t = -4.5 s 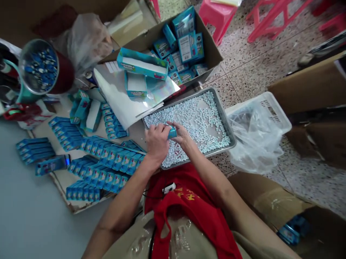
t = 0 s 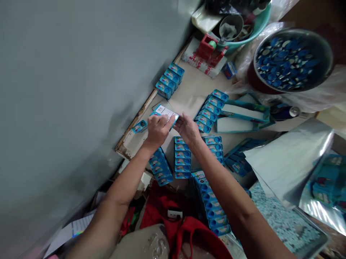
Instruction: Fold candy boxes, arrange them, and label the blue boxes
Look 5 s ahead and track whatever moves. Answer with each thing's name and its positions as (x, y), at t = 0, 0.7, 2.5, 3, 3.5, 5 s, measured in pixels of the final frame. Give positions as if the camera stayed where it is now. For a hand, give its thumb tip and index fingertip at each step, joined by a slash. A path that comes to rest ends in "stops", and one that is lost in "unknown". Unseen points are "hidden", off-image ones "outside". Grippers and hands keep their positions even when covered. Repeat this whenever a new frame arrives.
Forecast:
small blue candy box: (140, 127) (140, 127) (143, 140) (144, 130) (147, 128) (147, 128)
small blue candy box: (166, 115) (160, 127) (158, 108) (158, 108) (163, 105) (324, 251)
left hand: (168, 123)/(174, 117) (160, 130)/(158, 122) (146, 142)/(140, 135) (146, 135)/(142, 129) (164, 111)/(160, 100) (292, 229)/(297, 227)
right hand: (179, 112)/(176, 116) (172, 124)/(172, 122) (182, 124)/(184, 125) (179, 115)/(177, 114) (204, 152)/(205, 154) (316, 253)/(316, 244)

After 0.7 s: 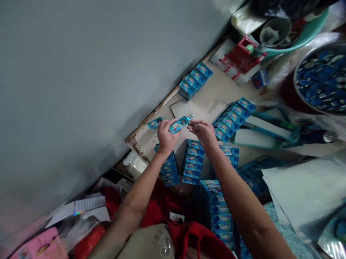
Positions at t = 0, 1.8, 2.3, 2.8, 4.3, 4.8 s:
small blue candy box: (155, 123) (160, 135) (160, 126) (165, 123) stops
small blue candy box: (178, 125) (182, 106) (182, 106) (187, 103) outside outside
left hand: (178, 128)/(179, 120) (164, 138)/(160, 130) (162, 130)/(159, 123) (185, 110)/(183, 98) outside outside
right hand: (193, 125)/(192, 123) (205, 126)/(205, 128) (201, 117)/(199, 115) (228, 161)/(230, 164) outside outside

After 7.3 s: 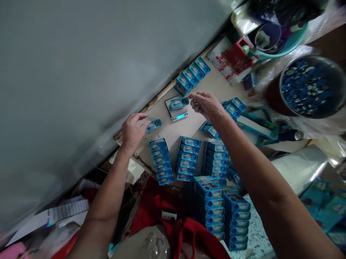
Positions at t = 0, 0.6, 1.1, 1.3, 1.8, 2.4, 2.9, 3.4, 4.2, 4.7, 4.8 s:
small blue candy box: (179, 104) (180, 101) outside outside outside outside (319, 212) (186, 102) (181, 104) stops
handful of pale blue candies: (196, 105) (231, 128) outside hidden hidden hidden hidden hidden hidden hidden hidden
left hand: (149, 122)/(147, 118) (178, 109)/(176, 100) (306, 191)/(311, 175) (345, 246)/outside (318, 248)/(332, 257) (310, 238)/(325, 244) (291, 201)/(291, 187) (184, 109)/(181, 98) (161, 111)/(155, 100) (170, 109)/(166, 101) (170, 109)/(167, 100)
right hand: (186, 94)/(189, 98) (234, 121)/(231, 125) outside outside (316, 248)/(323, 250) (320, 244)/(321, 245) (345, 253)/(344, 242) (225, 123)/(222, 124) (208, 98)/(208, 100) (203, 120)/(203, 121) (200, 119)/(202, 119)

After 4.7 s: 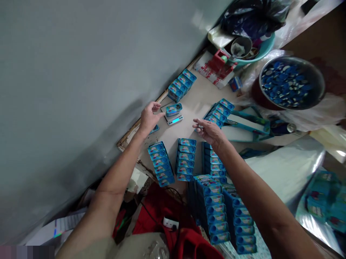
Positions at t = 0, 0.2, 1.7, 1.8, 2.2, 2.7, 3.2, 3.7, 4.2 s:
small blue candy box: (174, 109) (174, 109) (152, 130) (152, 129) (150, 126) stops
left hand: (164, 114)/(160, 107) (165, 114)/(161, 107) (155, 138)/(147, 117) (155, 138)/(148, 116) (156, 132)/(145, 113) (188, 135)/(179, 114) (180, 128)/(188, 117) (168, 121)/(175, 109) (203, 122)/(203, 123)

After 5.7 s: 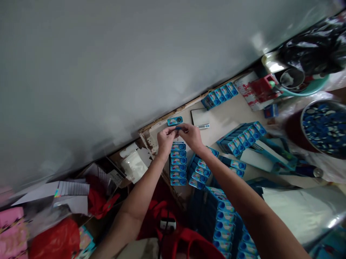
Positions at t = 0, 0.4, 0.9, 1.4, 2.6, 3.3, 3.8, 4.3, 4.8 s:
small blue candy box: (175, 121) (175, 121) (175, 121) (176, 118) (205, 99) stops
small blue candy box: (176, 129) (178, 125) (178, 125) (179, 124) (200, 103) stops
silver pocket digital scale: (200, 119) (200, 119) (200, 119) (198, 113) (236, 98) (242, 105) stops
teal display tray with white inside: (271, 153) (271, 153) (271, 153) (271, 153) (271, 153) (271, 153) (271, 153) (277, 147) (178, 127)
display pack of six blue candy boxes: (178, 164) (178, 164) (178, 164) (178, 164) (178, 164) (178, 164) (186, 156) (185, 161) (185, 161)
left hand: (177, 129)/(176, 127) (182, 130)/(174, 115) (178, 128)/(173, 118) (178, 128)/(175, 116) (164, 127)/(167, 120) (161, 138)/(159, 132) (194, 157)/(184, 139) (176, 153)/(170, 145) (168, 125)/(163, 119)
right hand: (179, 130)/(174, 127) (181, 117)/(179, 117) (180, 117)/(180, 111) (191, 119)/(205, 109) (228, 103)/(243, 94) (229, 116)/(234, 108) outside (282, 157)/(273, 156) (188, 134)/(187, 137)

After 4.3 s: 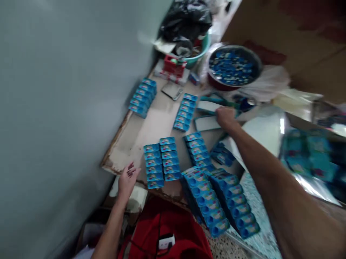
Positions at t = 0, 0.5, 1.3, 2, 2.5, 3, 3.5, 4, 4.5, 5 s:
small blue candy box: (139, 105) (139, 105) (139, 105) (131, 118) (125, 135) (128, 131) stops
small blue candy box: (137, 111) (137, 111) (137, 111) (129, 124) (124, 141) (128, 139) stops
small blue candy box: (142, 99) (142, 99) (136, 106) (130, 113) (125, 128) (128, 125) stops
bunch of three blue candy boxes: (146, 88) (146, 88) (146, 88) (146, 88) (146, 88) (144, 94) (120, 163) (130, 156) (126, 153) (130, 149)
teal display tray with white inside: (212, 107) (125, 145) (134, 142) (135, 143) (136, 148) (138, 146) (138, 146) (135, 148) (129, 147) (129, 142)
left hand: (138, 169)/(132, 164) (113, 150)/(110, 147) (127, 151)/(127, 149) (128, 150)/(127, 143) (129, 153)/(129, 144) (120, 171)/(115, 166) (118, 167)/(124, 166) (131, 165)/(131, 159) (129, 155)/(128, 151) (125, 193)/(124, 191)
right hand: (217, 113)/(214, 116) (133, 147)/(136, 149) (133, 116)/(133, 102) (130, 127)/(124, 106) (130, 143)/(119, 127) (137, 89)/(148, 81) (129, 172)/(118, 152) (135, 162)/(125, 155) (131, 158)/(122, 145) (173, 220)/(170, 209)

